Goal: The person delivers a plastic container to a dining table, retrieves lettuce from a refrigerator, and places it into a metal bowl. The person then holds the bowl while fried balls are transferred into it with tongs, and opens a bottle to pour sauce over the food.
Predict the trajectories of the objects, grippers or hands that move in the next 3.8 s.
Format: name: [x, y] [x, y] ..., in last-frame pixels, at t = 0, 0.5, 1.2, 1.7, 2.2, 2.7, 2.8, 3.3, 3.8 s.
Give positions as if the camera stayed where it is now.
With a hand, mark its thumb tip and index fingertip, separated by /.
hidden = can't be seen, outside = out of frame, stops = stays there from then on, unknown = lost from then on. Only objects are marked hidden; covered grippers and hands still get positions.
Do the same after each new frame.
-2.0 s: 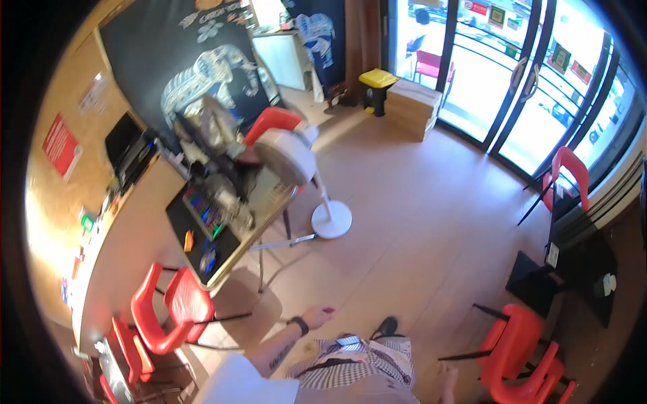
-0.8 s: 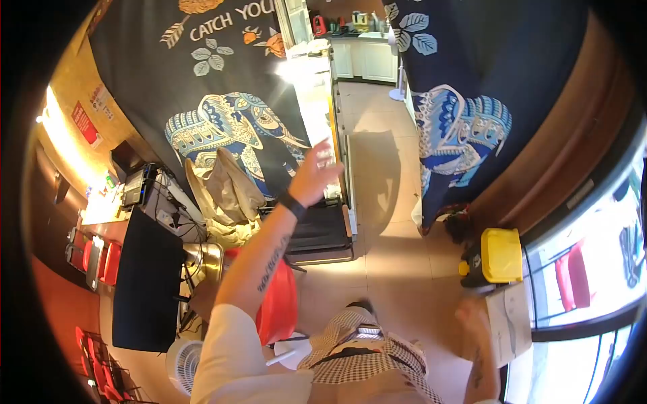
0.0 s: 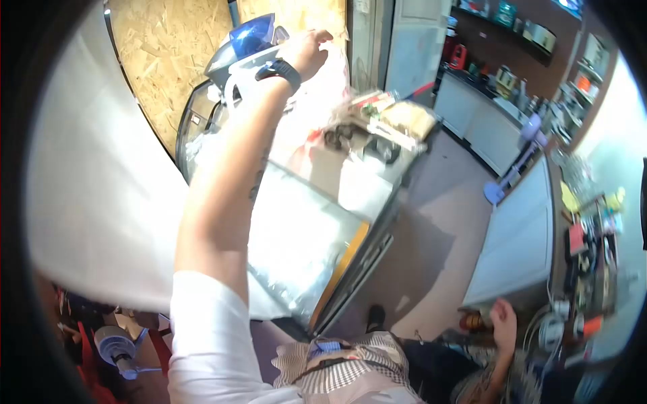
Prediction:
clear round plastic container: hidden hidden hidden [317, 25] [367, 21] [381, 37] [387, 44] [408, 60] [379, 183]
clear round plastic container: hidden hidden hidden hidden hidden [326, 22] [319, 26] [389, 65] [259, 284]
left hand: [324, 51]/[329, 38] [328, 58]/[326, 47] [329, 62]/[319, 47] [328, 28]/[301, 15] [368, 32]/[337, 16] [338, 26]/[310, 9] [338, 33]/[313, 16] [406, 93]/[381, 45] [241, 328]/[244, 249]
right hand: [493, 313]/[498, 300] [479, 253]/[482, 245] [465, 260]/[468, 251] [462, 227]/[462, 215] [382, 36]/[371, 34] [400, 51]/[394, 54] [408, 56]/[401, 59] [421, 73]/[412, 73] [439, 179]/[429, 180]

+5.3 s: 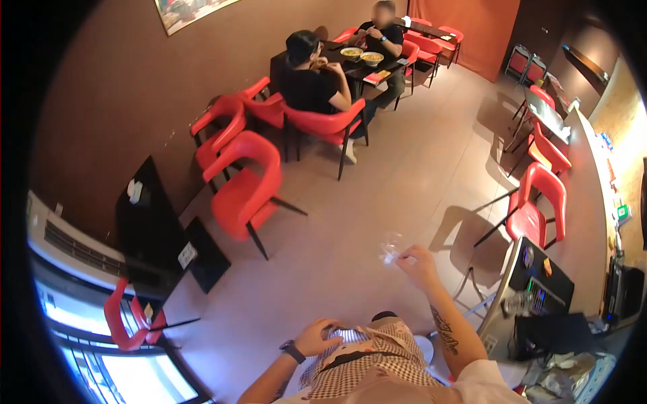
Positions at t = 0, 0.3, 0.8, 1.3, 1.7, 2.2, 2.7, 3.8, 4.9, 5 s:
clear round plastic container: [390, 248] [403, 145] [392, 67] [392, 61] [385, 55] [385, 55] hidden hidden hidden hidden
smartphone: hidden hidden hidden hidden hidden [412, 86] [409, 158] outside hidden hidden
left hand: [341, 339]/[335, 321] [382, 178]/[372, 161] [398, 78]/[383, 69] [397, 65]/[381, 63] [395, 62]/[385, 61] [415, 85]/[412, 87] [412, 158]/[410, 161] outside unknown
right hand: [398, 262]/[401, 257] [411, 152]/[413, 149] [398, 71]/[400, 61] [398, 55]/[394, 62] [394, 50]/[390, 56] [404, 82]/[407, 83] [363, 135]/[362, 137] outside unknown

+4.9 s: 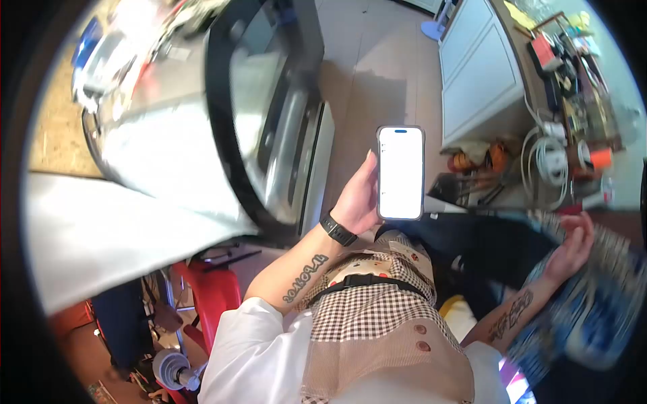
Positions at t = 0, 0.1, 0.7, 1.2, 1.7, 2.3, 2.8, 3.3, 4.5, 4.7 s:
smartphone: [401, 173] [420, 105] outside outside hidden hidden hidden hidden outside outside
navy curtain with blue elephant print: [546, 293] [539, 239] hidden hidden hidden hidden hidden hidden hidden hidden
left hand: [370, 152]/[404, 153] [400, 91]/[422, 94] outside outside unknown
right hand: [577, 224]/[583, 210] [567, 162]/[568, 151] [459, 41]/[461, 45] outside outside outside outside outside outside outside

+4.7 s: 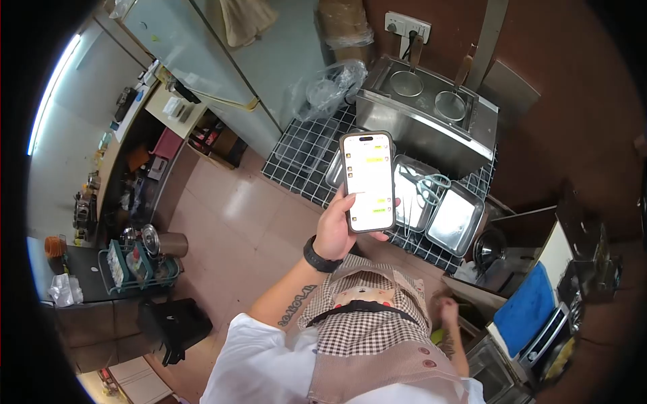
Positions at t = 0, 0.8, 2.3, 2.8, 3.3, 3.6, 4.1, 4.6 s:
smartphone: [368, 182] [360, 148] hidden hidden hidden hidden hidden hidden
glass pan lid with black handle: [559, 360] [559, 360] [559, 360] [562, 360] [550, 402] outside outside [528, 361]
left hand: [354, 191]/[368, 168] [347, 151]/[367, 148] unknown
right hand: [441, 299]/[439, 301] [424, 293]/[421, 297] [515, 348]/[515, 346] [559, 375]/[564, 376] unknown

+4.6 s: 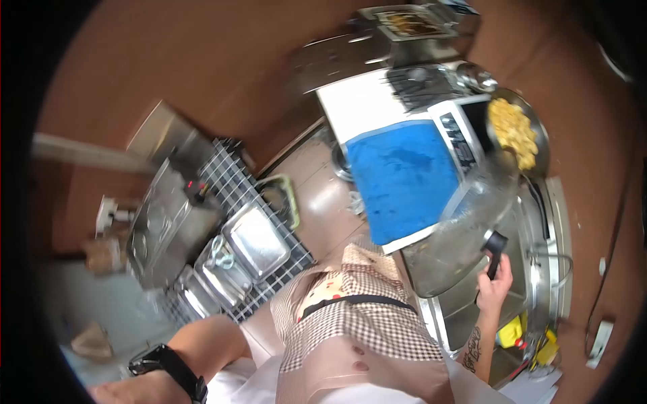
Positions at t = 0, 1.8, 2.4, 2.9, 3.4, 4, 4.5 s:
glass pan lid with black handle: [465, 224] [411, 184] stops
metal tongs: hidden [412, 276] [528, 157] [546, 156] [531, 134] [534, 134] [551, 166]
right hand: [480, 271]/[488, 253] [447, 286]/[444, 251] [542, 173]/[542, 169] [560, 178]/[559, 174] [548, 159]/[545, 151] [552, 160]/[549, 151] [565, 193]/[567, 185]

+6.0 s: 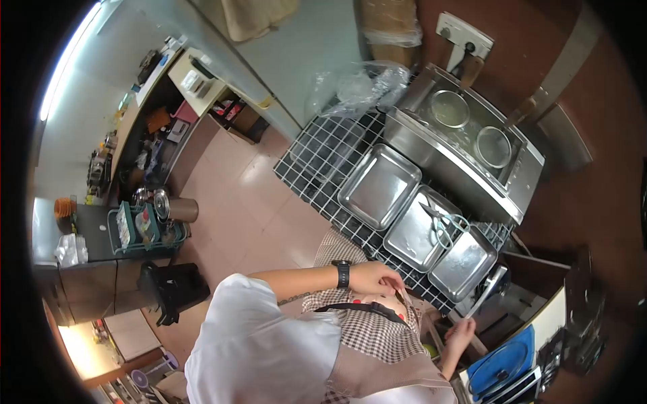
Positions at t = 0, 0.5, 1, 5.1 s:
lower refrigerator door: [271, 111] [271, 111] [273, 111] [266, 188]
left hand: [391, 293]/[400, 288] [242, 142]/[245, 133] [215, 80]/[216, 71] unknown
right hand: [463, 320]/[462, 316] [405, 260]/[418, 262] [275, 203]/[290, 209] unknown

